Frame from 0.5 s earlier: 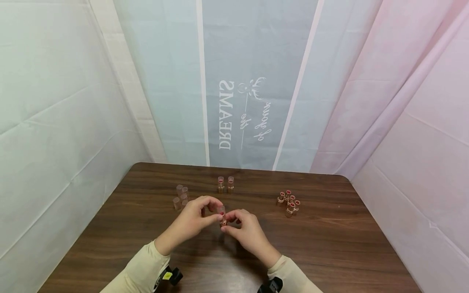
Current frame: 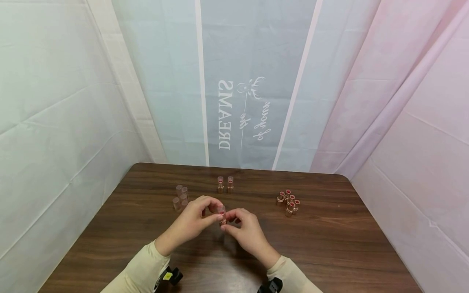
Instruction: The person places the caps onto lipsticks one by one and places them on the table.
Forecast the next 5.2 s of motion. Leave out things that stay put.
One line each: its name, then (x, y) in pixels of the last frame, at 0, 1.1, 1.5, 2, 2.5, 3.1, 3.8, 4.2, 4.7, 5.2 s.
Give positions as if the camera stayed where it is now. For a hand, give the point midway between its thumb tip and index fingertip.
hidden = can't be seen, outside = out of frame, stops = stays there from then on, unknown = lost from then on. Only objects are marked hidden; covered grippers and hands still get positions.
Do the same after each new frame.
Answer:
rose-gold lipstick: (224, 221) (234, 196) (241, 183) stops
clear pink lipstick cap: (223, 212) (236, 188) (242, 178) stops
left hand: (225, 215) (213, 205) (207, 200) (204, 198) (201, 196) (198, 195) (197, 195) (195, 194) (179, 192) (178, 203)
right hand: (225, 225) (236, 201) (243, 189) (243, 190) (243, 191) (256, 182) (266, 194) (271, 193) (287, 186) (299, 189)

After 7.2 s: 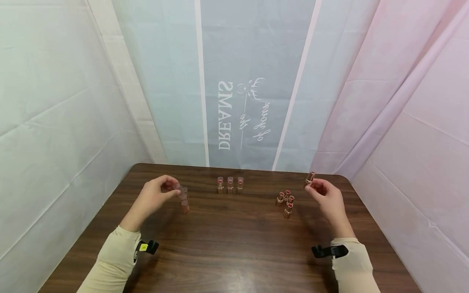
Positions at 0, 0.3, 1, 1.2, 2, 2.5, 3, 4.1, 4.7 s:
rose-gold lipstick: (311, 179) (299, 175) (245, 206) (241, 211) stops
clear pink lipstick cap: (179, 190) (183, 191) (194, 197) (197, 197) (230, 186) (240, 191) (242, 198) (243, 199) (239, 201)
left hand: (179, 190) (186, 193) (197, 199) (201, 201) (233, 190) (245, 193) (247, 199) (248, 202) (240, 207)
right hand: (313, 186) (300, 182) (247, 214) (244, 219) (245, 217) (244, 216) (245, 214) (245, 215) (242, 216)

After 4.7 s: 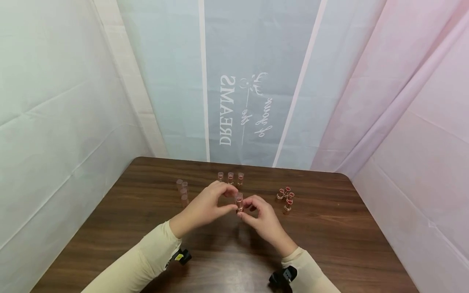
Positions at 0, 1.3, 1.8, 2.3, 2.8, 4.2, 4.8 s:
rose-gold lipstick: (240, 206) (254, 191) (251, 181) stops
clear pink lipstick cap: (239, 197) (256, 185) (254, 175) (251, 176) stops
left hand: (240, 203) (197, 191) (193, 194) (189, 195) (189, 195) (185, 193) (186, 201)
right hand: (242, 212) (256, 197) (254, 186) (253, 187) (255, 185) (286, 191) (298, 200)

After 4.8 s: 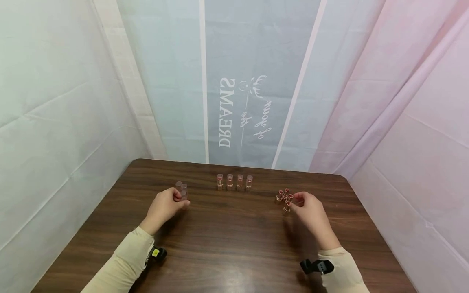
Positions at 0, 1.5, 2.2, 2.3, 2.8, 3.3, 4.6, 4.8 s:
rose-gold lipstick: (288, 207) (291, 191) (241, 215) (240, 217) stops
clear pink lipstick cap: (184, 200) (192, 194) (201, 201) (203, 202) (213, 207) (229, 200) (241, 209) (241, 209)
left hand: (186, 203) (194, 192) (205, 201) (207, 203) (219, 207) (235, 201) (245, 212) (245, 213)
right hand: (297, 202) (291, 197) (243, 224) stops

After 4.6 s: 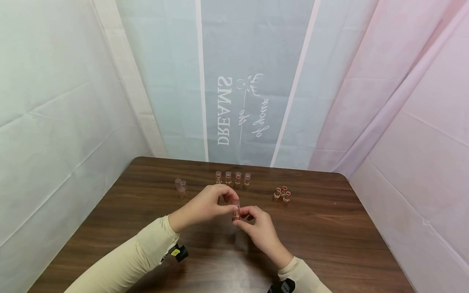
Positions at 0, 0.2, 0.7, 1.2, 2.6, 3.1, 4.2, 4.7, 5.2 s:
rose-gold lipstick: (236, 216) (236, 216) (235, 217) (238, 214) (217, 188) stops
clear pink lipstick cap: (236, 205) (236, 206) (235, 207) (239, 206) (218, 182) stops
left hand: (240, 208) (240, 209) (238, 210) (213, 208) (186, 188) (187, 192) (187, 192) (181, 190) (183, 193)
right hand: (237, 221) (237, 222) (236, 222) (239, 222) (219, 193) (219, 193) (272, 187) (281, 184) (293, 185)

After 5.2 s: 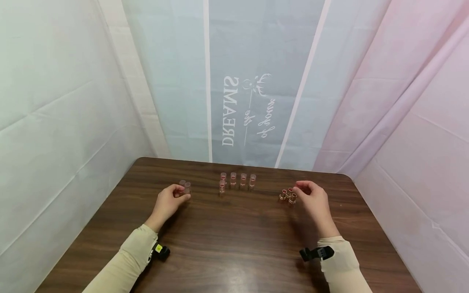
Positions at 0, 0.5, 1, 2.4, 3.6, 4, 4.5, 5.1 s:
rose-gold lipstick: (292, 199) (292, 199) (292, 200) (280, 180) (239, 209) stops
clear pink lipstick cap: (185, 191) (186, 191) (185, 186) (197, 188) (239, 193) (243, 197) stops
left hand: (188, 194) (188, 193) (187, 186) (199, 190) (241, 193) (245, 199) (246, 201) (243, 202)
right hand: (301, 186) (302, 198) (296, 204) (281, 188) (240, 216) stops

